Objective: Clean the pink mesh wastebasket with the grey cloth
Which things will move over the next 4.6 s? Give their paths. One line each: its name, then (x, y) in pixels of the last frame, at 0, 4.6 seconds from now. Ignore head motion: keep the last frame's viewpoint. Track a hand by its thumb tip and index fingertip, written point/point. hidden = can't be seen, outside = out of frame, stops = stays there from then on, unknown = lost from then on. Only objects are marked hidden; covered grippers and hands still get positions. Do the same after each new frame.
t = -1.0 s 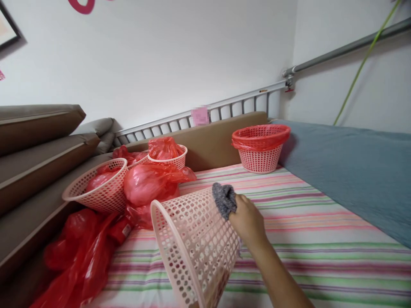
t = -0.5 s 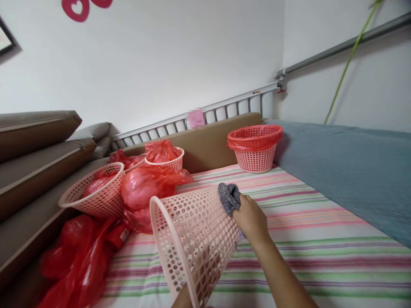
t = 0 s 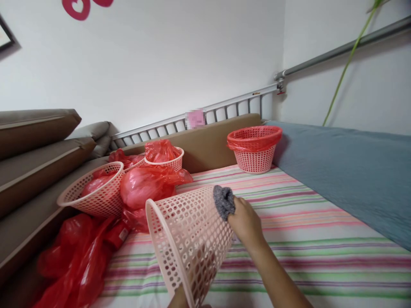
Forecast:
left hand: (212, 305)/(208, 251) (192, 268)/(190, 233)

